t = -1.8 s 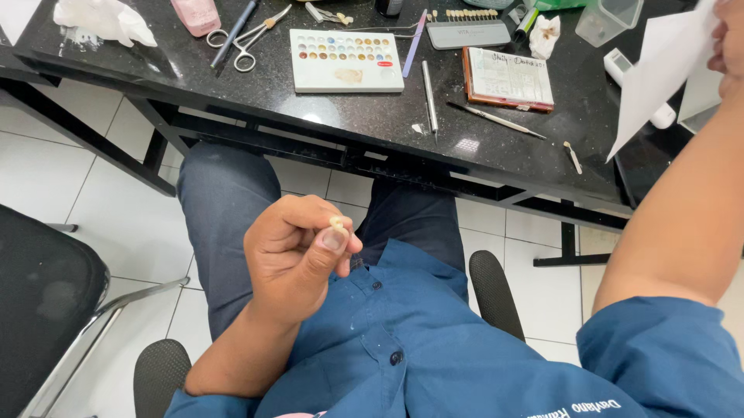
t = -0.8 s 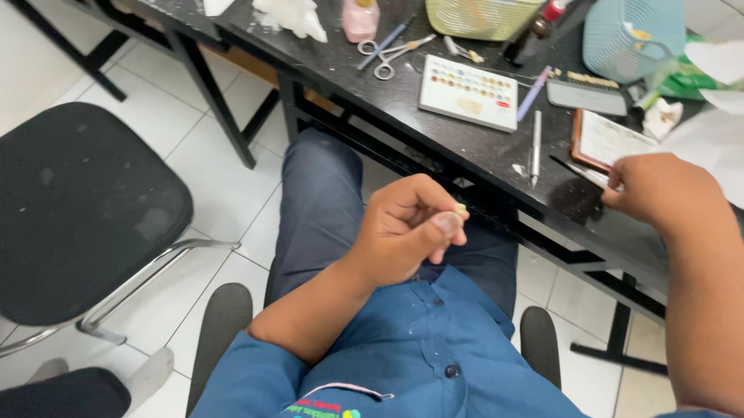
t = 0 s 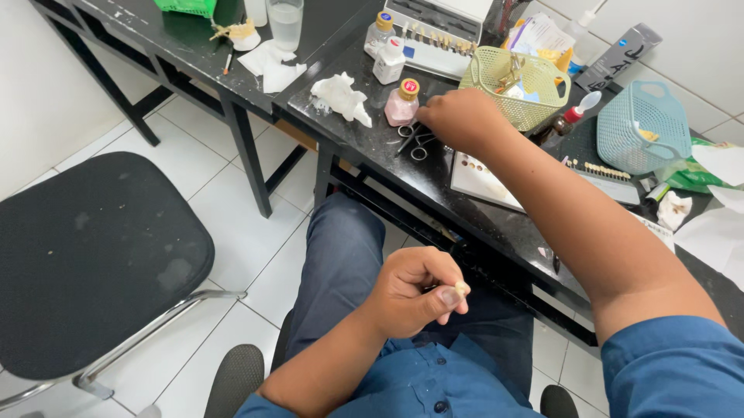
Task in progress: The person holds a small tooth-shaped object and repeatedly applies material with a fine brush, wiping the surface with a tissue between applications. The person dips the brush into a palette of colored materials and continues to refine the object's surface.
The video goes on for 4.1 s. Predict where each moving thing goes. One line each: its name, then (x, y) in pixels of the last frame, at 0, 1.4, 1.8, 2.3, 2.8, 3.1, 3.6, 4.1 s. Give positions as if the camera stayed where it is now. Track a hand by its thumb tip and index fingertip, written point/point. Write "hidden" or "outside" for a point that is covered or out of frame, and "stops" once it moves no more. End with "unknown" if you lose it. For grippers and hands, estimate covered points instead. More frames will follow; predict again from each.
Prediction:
small ivory tooth crown: (462, 288) (383, 238) (382, 234) (397, 235) (445, 244) (515, 254) (481, 257) (470, 255)
fine brush with blue-gray handle: hidden outside outside outside (617, 225) (642, 244) (582, 253) (547, 270)
left hand: (455, 290)/(455, 291) (379, 236)/(381, 241) (380, 234)/(383, 238) (394, 237)/(394, 240) (446, 249)/(444, 252) (507, 258)/(508, 260) (477, 258)/(479, 260) (468, 257)/(470, 259)
right hand: (433, 118)/(426, 117) outside outside outside (603, 209)/(579, 204) (634, 240)/(620, 226) (545, 259)/(555, 243) (508, 256)/(523, 243)

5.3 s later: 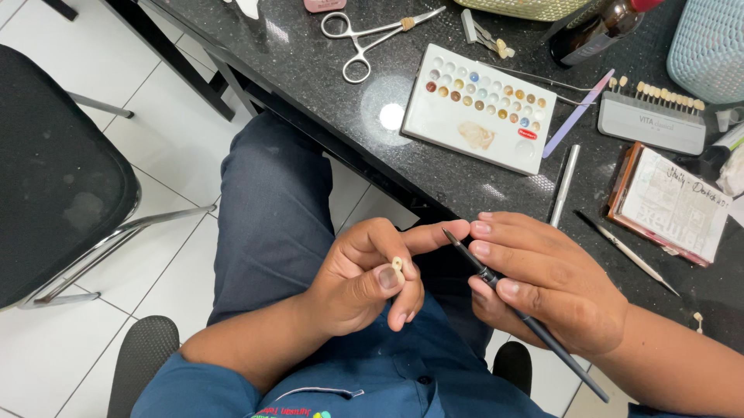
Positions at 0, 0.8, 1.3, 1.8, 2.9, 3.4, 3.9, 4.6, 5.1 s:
small ivory tooth crown: (398, 265) (387, 253) (390, 259) (378, 249) (386, 251) (407, 271) (391, 256) (396, 254) (413, 270)
fine brush with blue-gray handle: (523, 313) (513, 316) (500, 304) (498, 310) (485, 319) (490, 327) (486, 328) (474, 316) (562, 321)
left hand: (391, 266)/(395, 270) (383, 258)/(389, 262) (386, 263)/(392, 267) (374, 254)/(382, 258) (382, 255)/(391, 260) (402, 275)/(404, 280) (387, 260)/(394, 264) (391, 260)/(400, 264) (401, 271)/(407, 272)
right hand: (468, 288)/(499, 279) (465, 287)/(501, 289) (465, 289)/(481, 284) (463, 292)/(481, 288) (441, 283)/(472, 289) (440, 297)/(483, 302) (437, 293)/(484, 305) (443, 294)/(465, 297) (499, 308)/(505, 286)

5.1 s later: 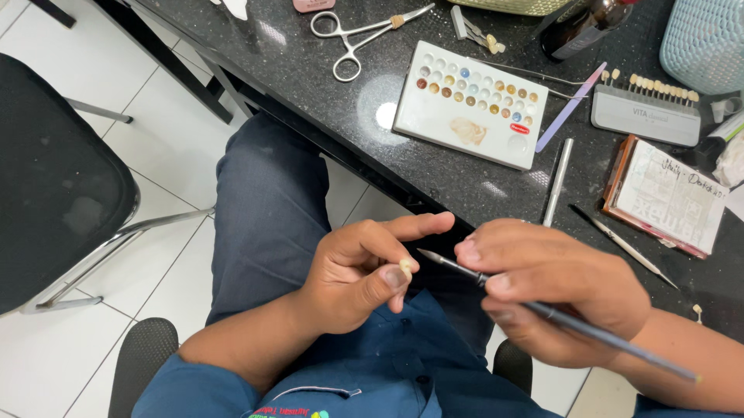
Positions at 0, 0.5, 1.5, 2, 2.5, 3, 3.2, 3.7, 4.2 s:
small ivory tooth crown: (406, 266) (406, 275) (412, 285) stops
fine brush with blue-gray handle: (552, 313) (552, 281) (550, 305) (555, 305) stops
left hand: (394, 268)/(400, 268) (400, 272)/(406, 275) (402, 281)/(411, 286) (403, 282)/(411, 287) (404, 282)/(412, 287) (407, 284)/(415, 286) stops
right hand: (491, 302)/(495, 279) (493, 288)/(507, 266) (490, 311)/(507, 288) (493, 313)/(510, 290) stops

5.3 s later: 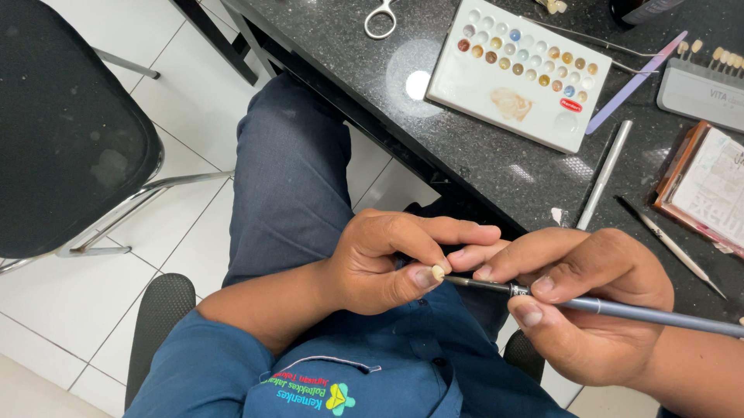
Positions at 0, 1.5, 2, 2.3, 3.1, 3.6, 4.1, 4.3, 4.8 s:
small ivory tooth crown: (438, 273) (437, 274) (435, 275) (436, 275) (417, 233) (397, 222) (401, 210) (420, 264) outside
fine brush with blue-gray handle: (595, 305) (599, 304) (601, 309) (603, 308) (605, 338) (570, 243) (495, 183) (497, 178) (519, 161)
left hand: (430, 270)/(438, 269) (430, 272)/(438, 271) (431, 273)/(437, 273) (431, 270)/(438, 272) (410, 237)/(406, 254) (390, 224)/(395, 231) (398, 220)/(402, 216) (413, 274)/(422, 263) outside
right hand: (522, 304)/(547, 285) (524, 305)/(550, 288) (526, 309)/(551, 291) (528, 308)/(552, 289) (531, 348)/(551, 334) (532, 215)/(530, 198) (512, 191)/(477, 176) (524, 186)/(476, 173) (681, 383)/(674, 358)

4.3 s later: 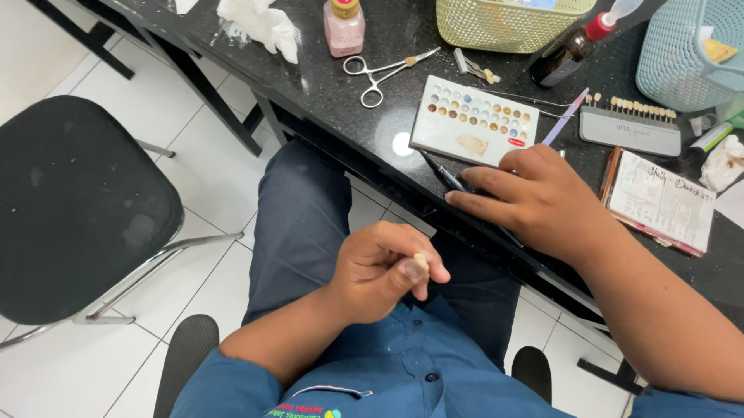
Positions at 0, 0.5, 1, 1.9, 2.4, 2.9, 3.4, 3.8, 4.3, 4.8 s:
small ivory tooth crown: (420, 260) outside outside outside outside outside outside outside outside outside
white tissue sheet: (730, 203) (730, 203) (730, 203) outside outside outside outside outside outside outside
fine brush with blue-gray handle: (471, 199) (491, 201) stops
left hand: (415, 268)/(421, 260) outside outside outside outside outside outside outside outside outside
right hand: (493, 203)/(454, 196) (633, 333)/(619, 309) (698, 373)/(692, 352) outside outside outside outside outside outside outside

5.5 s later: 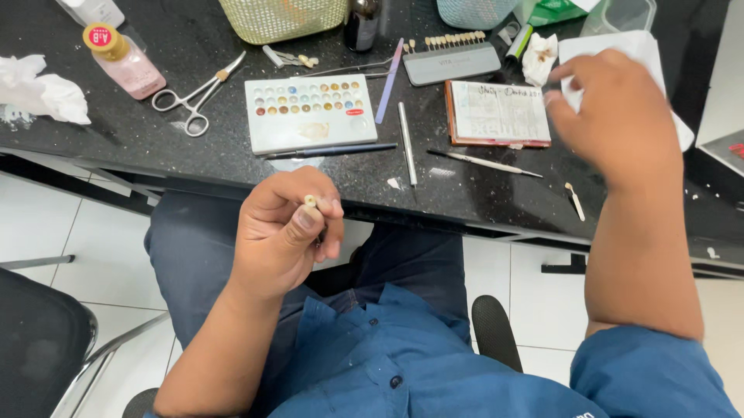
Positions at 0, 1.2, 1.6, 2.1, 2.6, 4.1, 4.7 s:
small ivory tooth crown: (310, 202) (265, 190) (267, 195) (266, 190) (272, 187) (240, 187) (242, 187)
fine brush with blue-gray handle: (326, 181) (326, 181) (361, 183) (383, 148) (387, 70) hidden hidden
silver craft knife: (408, 146) (413, 101) (405, 185) (419, 161) (446, 79) (308, 83) (307, 82)
left hand: (307, 215)/(322, 213) (261, 195)/(269, 200) (266, 198)/(274, 204) (265, 195)/(273, 201) (268, 194)/(273, 198) (240, 185)/(250, 192) (242, 184)/(252, 191)
right hand: (551, 105)/(561, 83) (425, 117)/(423, 127) (428, 189)/(408, 174) (428, 176)/(424, 157) (439, 88)/(456, 91) (285, 103)/(289, 93) (293, 103)/(295, 96)

